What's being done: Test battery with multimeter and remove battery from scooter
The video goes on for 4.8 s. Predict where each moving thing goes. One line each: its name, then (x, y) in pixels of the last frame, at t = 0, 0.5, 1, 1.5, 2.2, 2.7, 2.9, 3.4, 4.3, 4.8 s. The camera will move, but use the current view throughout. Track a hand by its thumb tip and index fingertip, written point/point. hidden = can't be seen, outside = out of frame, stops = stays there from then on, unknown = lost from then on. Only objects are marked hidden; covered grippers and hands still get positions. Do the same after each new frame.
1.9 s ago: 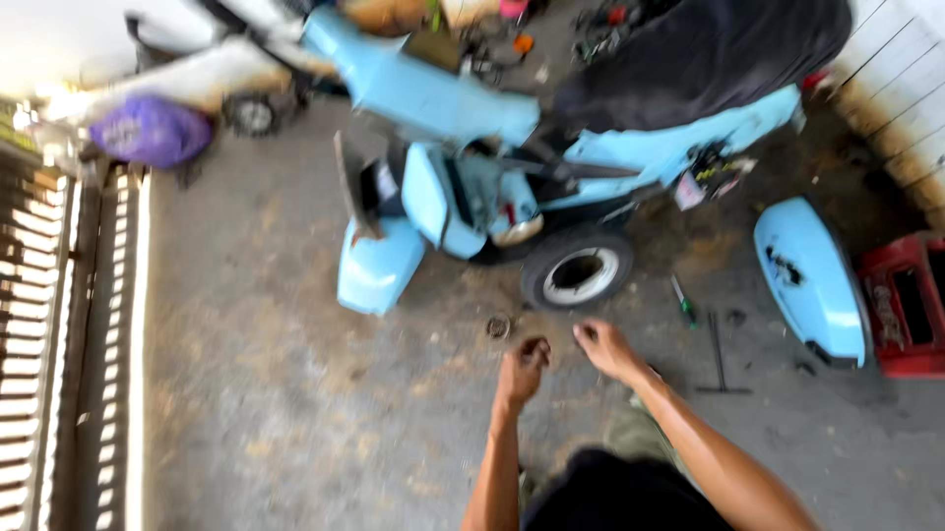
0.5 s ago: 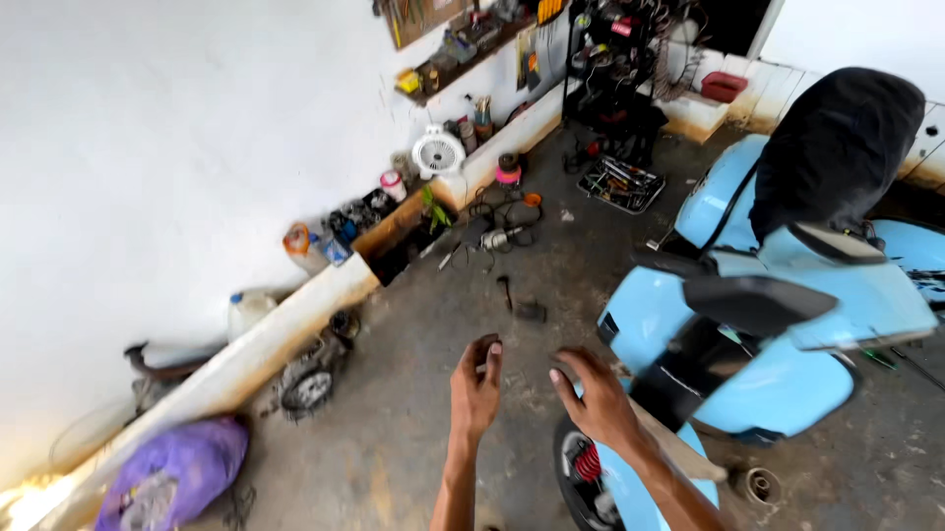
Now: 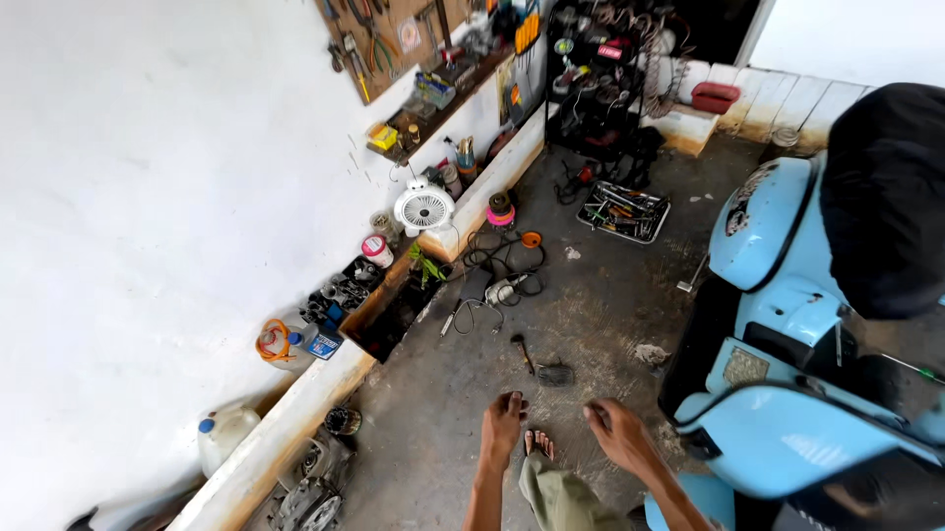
red and black digital multimeter with test leads: hidden hidden hidden hidden (620, 62) (627, 48) (630, 33) (599, 22) (539, 30) (567, 29)
left hand: (517, 403)/(524, 405) (506, 278)/(510, 286) (489, 218)/(493, 228) (525, 153)/(530, 164) (602, 54)/(606, 66) (604, 43)/(608, 49) (602, 35)/(606, 44) (580, 19)/(598, 29) (536, 27)/(547, 22) outside/(557, 21)
right hand: (587, 419)/(585, 417) (532, 251)/(534, 256) (512, 187)/(514, 195) (561, 114)/(564, 121) (626, 64)/(618, 56) (627, 62)/(632, 34) (633, 41)/(629, 25) (598, 23)/(590, 10) (552, 32)/(560, 20) (585, 47)/(580, 36)

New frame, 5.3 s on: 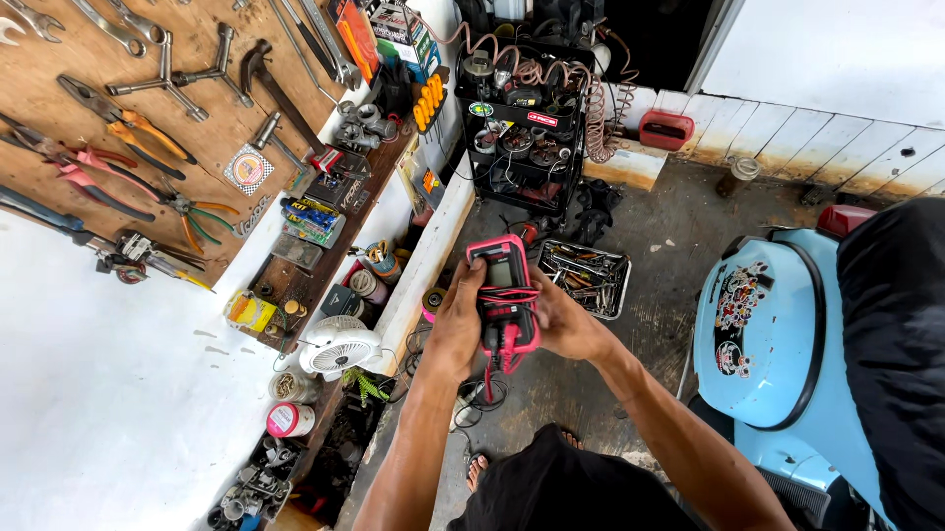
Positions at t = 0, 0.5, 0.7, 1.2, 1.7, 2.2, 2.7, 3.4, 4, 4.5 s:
red and black digital multimeter with test leads: (503, 294) (493, 303) (474, 295) (461, 282) (401, 418) outside outside outside hidden hidden
left hand: (486, 255)/(473, 253) (465, 270)/(476, 275) (451, 253)/(470, 260) (423, 275)/(425, 286) (371, 430)/(370, 433) outside outside outside unknown
right hand: (507, 336)/(490, 290) (496, 309)/(487, 314) (489, 303)/(477, 303) (457, 337)/(440, 306) (436, 490)/(426, 477) outside outside outside unknown

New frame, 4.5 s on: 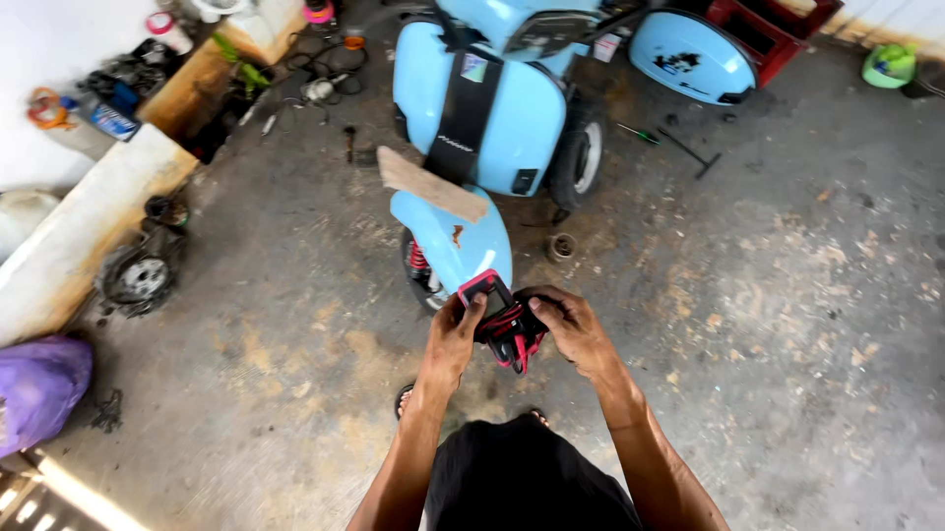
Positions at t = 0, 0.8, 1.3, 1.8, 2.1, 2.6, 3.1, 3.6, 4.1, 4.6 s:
red and black digital multimeter with test leads: (499, 316) (746, 170) (803, 75) (826, 3) outside (696, 5) (648, 49) (651, 60) (647, 59) (630, 42)
left hand: (479, 286)/(488, 298) (750, 147)/(726, 166) (805, 49)/(778, 76) outside/(802, 16) outside/(769, 1) outside/(686, 7) (642, 42)/(629, 49) (652, 51)/(641, 48) (647, 47)/(635, 45) (637, 42)/(624, 45)
right hand: (527, 294)/(515, 296) (776, 157)/(756, 164) (827, 58)/(809, 69) outside outside outside/(695, 12) (656, 35)/(648, 40) (662, 51)/(655, 51) (658, 56)/(648, 55) (650, 80)/(644, 85)

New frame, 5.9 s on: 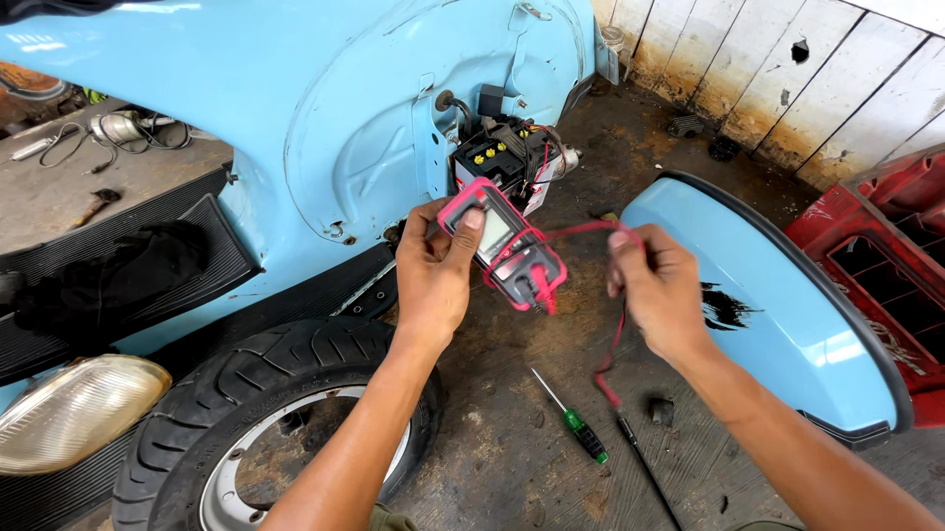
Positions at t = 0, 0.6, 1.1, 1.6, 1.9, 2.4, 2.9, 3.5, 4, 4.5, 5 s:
red and black digital multimeter with test leads: (502, 243) (497, 240) (509, 251) (536, 274) (545, 266) stops
left hand: (480, 216)/(466, 209) (478, 217)/(456, 204) (496, 222)/(479, 198) (534, 247)/(515, 215) (535, 255)/(531, 228) (540, 261)/(532, 226) (546, 260)/(536, 223) (545, 260)/(538, 221) (542, 256)/(533, 215) stops
right hand: (625, 237)/(618, 261) (591, 271)/(576, 293) (552, 343)/(547, 339) (547, 299)/(541, 268) (549, 279)/(547, 262) (544, 281)/(546, 269) (547, 280)/(548, 268) stops

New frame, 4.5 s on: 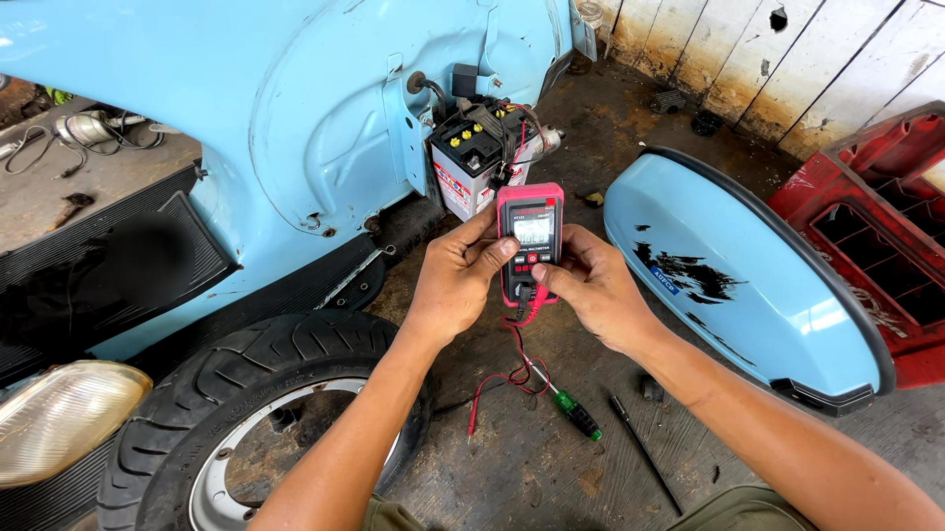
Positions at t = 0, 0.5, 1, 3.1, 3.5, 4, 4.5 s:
red and black digital multimeter with test leads: (530, 245) (530, 243) (536, 240) outside outside (582, 69) (465, 57)
left hand: (520, 236)/(509, 195) (521, 236)/(512, 195) (529, 236)/(518, 198) (495, 432)/(495, 446) (494, 449)/(492, 414) (503, 380)/(519, 395) (429, 358)/(465, 347)
right hand: (532, 267)/(530, 244) (531, 265)/(531, 243) (536, 257)/(536, 234) outside (668, 2)/outside (587, 110)/(584, 66) (476, 77)/(476, 54)

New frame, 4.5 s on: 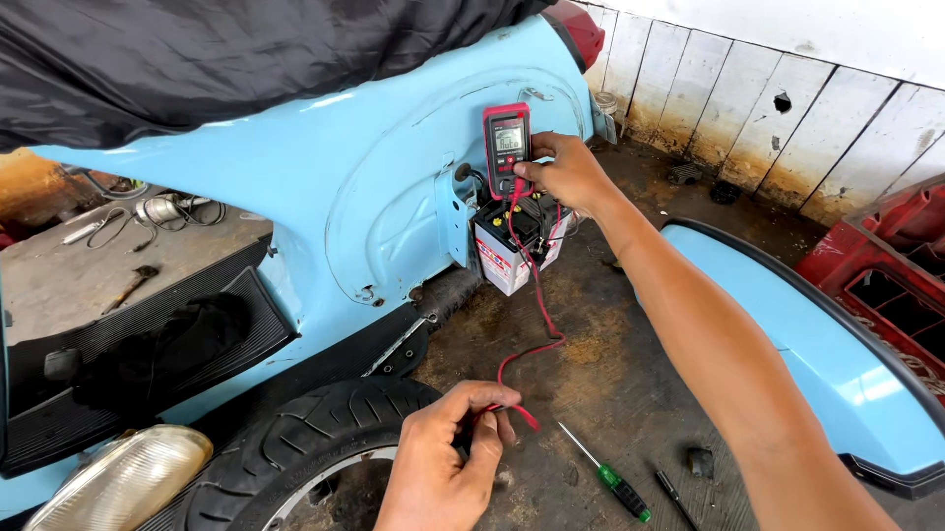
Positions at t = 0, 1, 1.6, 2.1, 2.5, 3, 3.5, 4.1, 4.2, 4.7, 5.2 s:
left hand: (488, 420)/(522, 409) (366, 369)/(379, 349) (401, 252)/(410, 241) (386, 251)/(400, 235) (488, 211)/(476, 199) (496, 203)/(499, 198) (505, 209)/(505, 190) (426, 217)/(433, 194) (418, 224)/(424, 203) (452, 275)/(464, 260) (466, 273)/(477, 262)
right hand: (518, 167)/(517, 147) (530, 171)/(532, 151) (508, 164)/(512, 143) (508, 178)/(512, 152) (511, 176)/(513, 151) (509, 177)/(510, 153) (513, 175)/(514, 152) (513, 180)/(515, 155) (513, 179)/(515, 154) (512, 182)/(521, 146) (559, 309)/(541, 314)

